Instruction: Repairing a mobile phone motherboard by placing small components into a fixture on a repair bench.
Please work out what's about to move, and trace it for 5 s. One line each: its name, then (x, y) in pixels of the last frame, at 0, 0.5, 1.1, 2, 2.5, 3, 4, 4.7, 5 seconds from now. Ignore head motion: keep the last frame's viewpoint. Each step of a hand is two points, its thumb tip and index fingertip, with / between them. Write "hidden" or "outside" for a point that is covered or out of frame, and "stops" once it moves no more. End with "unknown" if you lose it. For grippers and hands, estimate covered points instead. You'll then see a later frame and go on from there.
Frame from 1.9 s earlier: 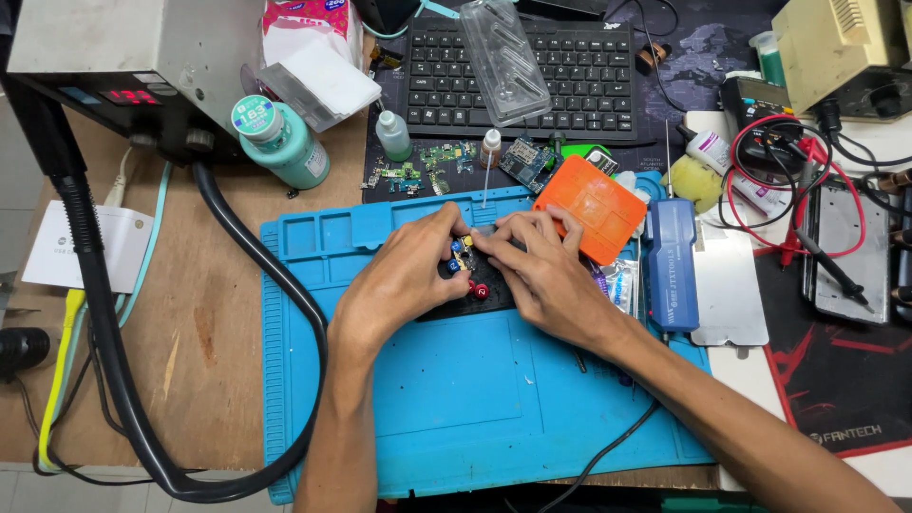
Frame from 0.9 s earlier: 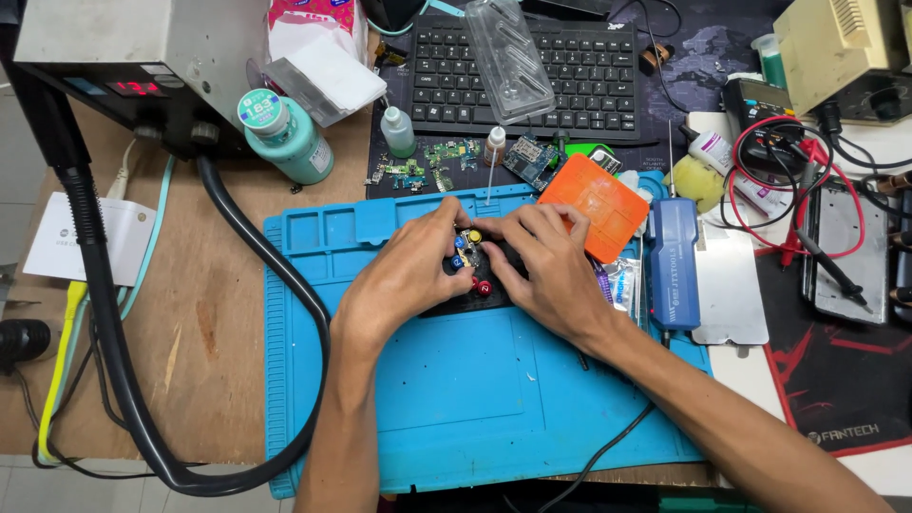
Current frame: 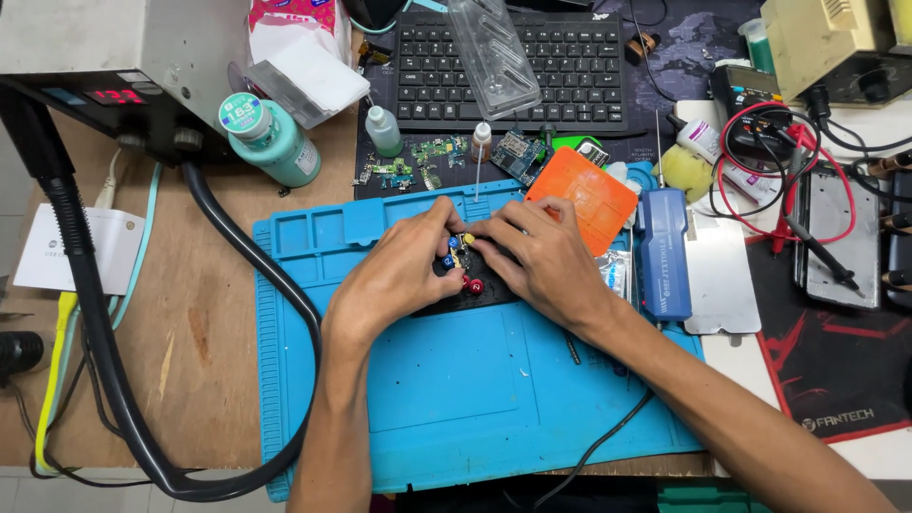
red magnetic fixture pin: (475, 286) (475, 286) (475, 286) (477, 275) (477, 255) stops
left hand: (461, 276)/(459, 232) (461, 277)/(456, 233) (463, 276)/(454, 233) (459, 275)/(459, 222) (459, 274)/(461, 223) (458, 277)/(460, 223) (438, 265)/(458, 223) (441, 253)/(460, 217) (450, 241)/(461, 219)
right hand: (476, 240)/(473, 232) (475, 227)/(469, 224) (475, 231)/(467, 229) (482, 283)/(490, 259) (479, 262)/(483, 248) (481, 248)/(483, 248) (464, 278)/(477, 243) (482, 257)/(477, 242) (476, 252)/(476, 245)

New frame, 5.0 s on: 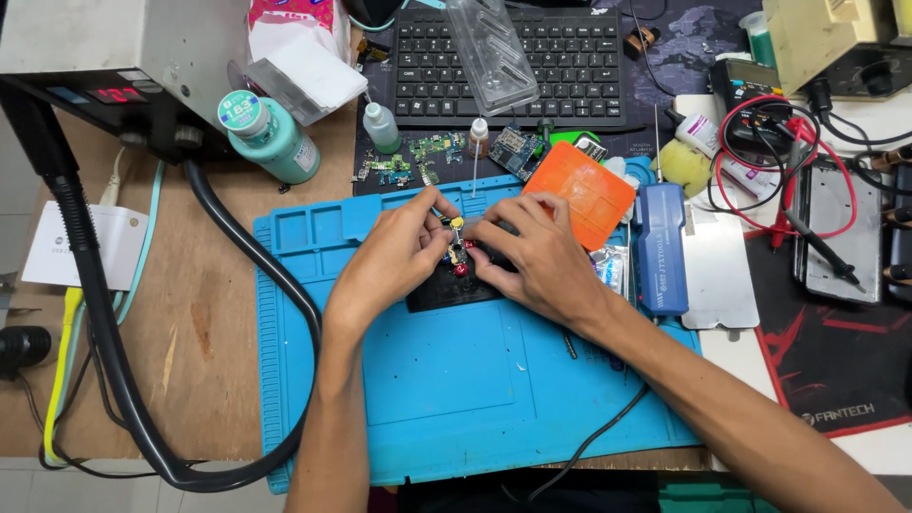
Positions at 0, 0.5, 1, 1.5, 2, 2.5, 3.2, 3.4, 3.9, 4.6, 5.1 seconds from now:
small phone circuit board: (457, 248) (458, 247) (457, 248) (467, 243) (487, 218) (464, 229) (430, 232) (432, 232) (458, 241) (465, 242) (468, 244)
blue magnetic fixture pin: (450, 237) (450, 237) (450, 237) (450, 237) hidden hidden hidden hidden (475, 229) stops
red magnetic fixture pin: (469, 245) hidden hidden hidden hidden (498, 234) stops
left hand: (446, 236)/(457, 215) (446, 235)/(457, 216) (445, 233)/(457, 216) (441, 217)/(454, 207) (477, 221)/(479, 210) (460, 212)/(465, 198) (418, 213)/(432, 197) (420, 214)/(436, 197) (446, 222)/(456, 208) (459, 235)/(462, 223) (460, 231)/(461, 223)
right hand: (471, 247)/(471, 240) (482, 243)/(486, 239) (464, 247)/(475, 253) (474, 243)/(483, 249) (476, 238)/(487, 236) (471, 247)/(477, 223) (461, 246)/(448, 232) (460, 247)/(456, 235) (480, 234)/(482, 224) (475, 264)/(481, 239) (477, 259)/(484, 231)

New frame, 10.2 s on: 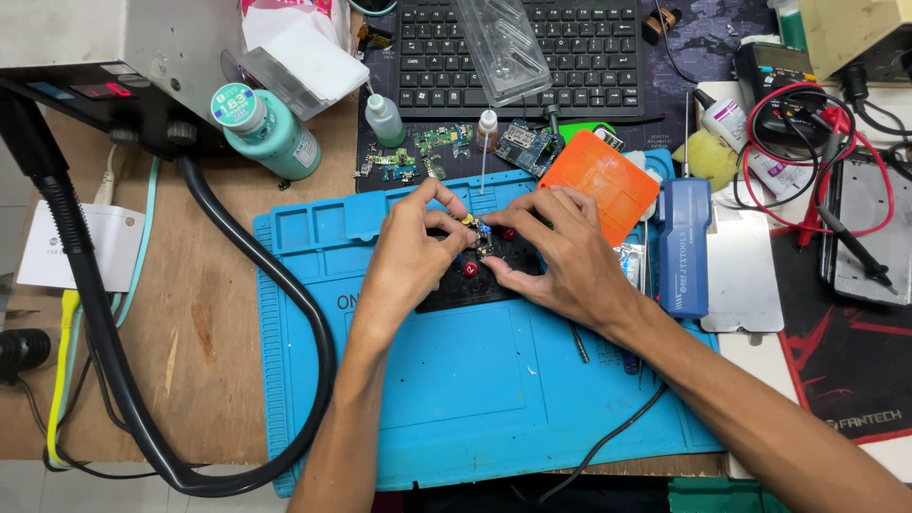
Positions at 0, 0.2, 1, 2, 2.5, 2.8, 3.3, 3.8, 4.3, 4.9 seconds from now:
blue magnetic fixture pin: hidden (456, 255) (456, 255) (459, 252) (474, 231) (474, 228) (474, 229) stops
left hand: (465, 237)/(465, 218) (457, 229)/(460, 212) (462, 212)/(471, 208) (452, 252)/(454, 250) (470, 233)/(469, 237) (471, 234)/(469, 238) (464, 233)/(468, 240) (468, 239)/(465, 242) (462, 234)/(466, 245) (464, 235)/(466, 217)

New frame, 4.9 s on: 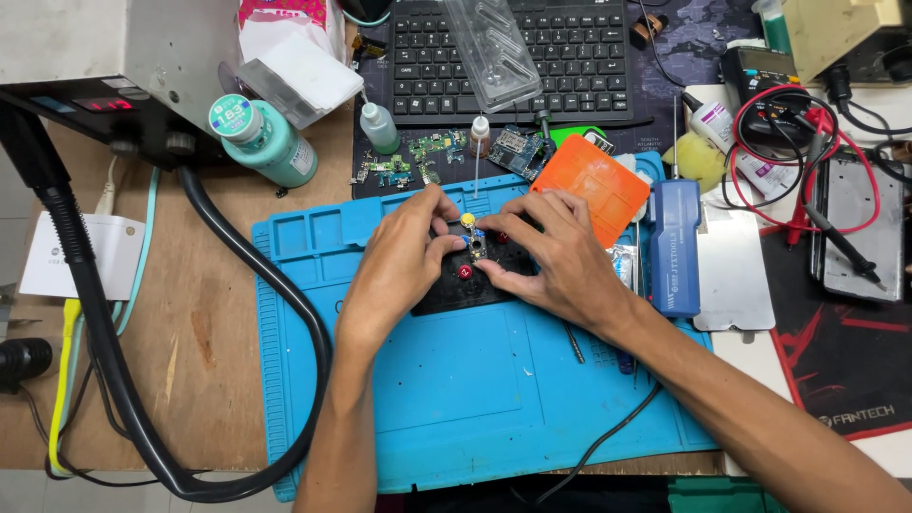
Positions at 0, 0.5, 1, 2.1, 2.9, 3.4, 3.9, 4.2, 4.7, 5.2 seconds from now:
left hand: (458, 239)/(459, 220) (456, 261)/(467, 212) (458, 276)/(469, 209) (467, 275)/(470, 216) (456, 250)/(464, 217) (462, 246)/(465, 219) (462, 242)/(466, 231) (461, 249)/(465, 245) stops

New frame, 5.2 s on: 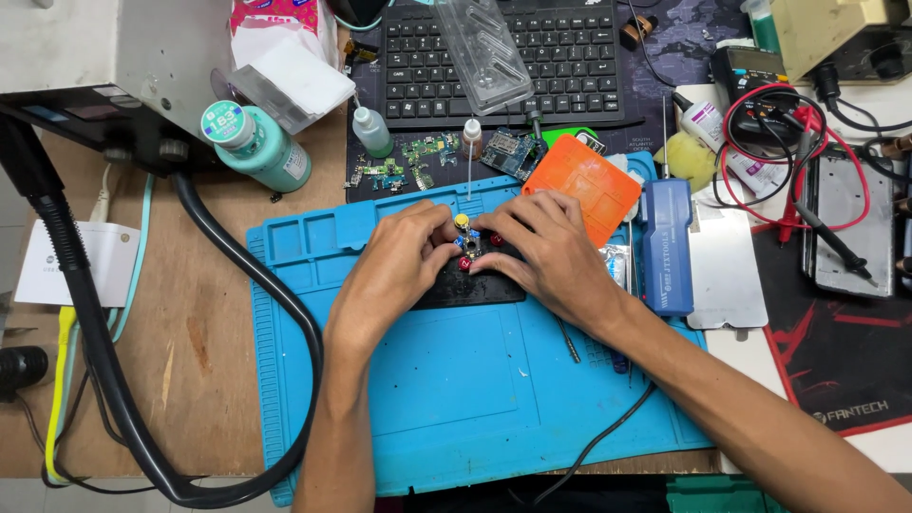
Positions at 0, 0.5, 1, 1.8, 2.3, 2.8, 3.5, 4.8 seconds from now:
left hand: (454, 245)/(453, 246) (456, 249)/(461, 243) (455, 250)/(462, 247) (456, 250)/(462, 247) (458, 250)/(460, 251) (457, 252)/(457, 250) (453, 236)/(449, 253) (447, 285)/(451, 213)
right hand: (472, 260)/(473, 220) (471, 260)/(474, 220) (470, 265)/(474, 223) (480, 260)/(476, 226) (477, 265)/(472, 225) (473, 270)/(472, 229) (469, 279)/(471, 230) (522, 243)/(496, 221)

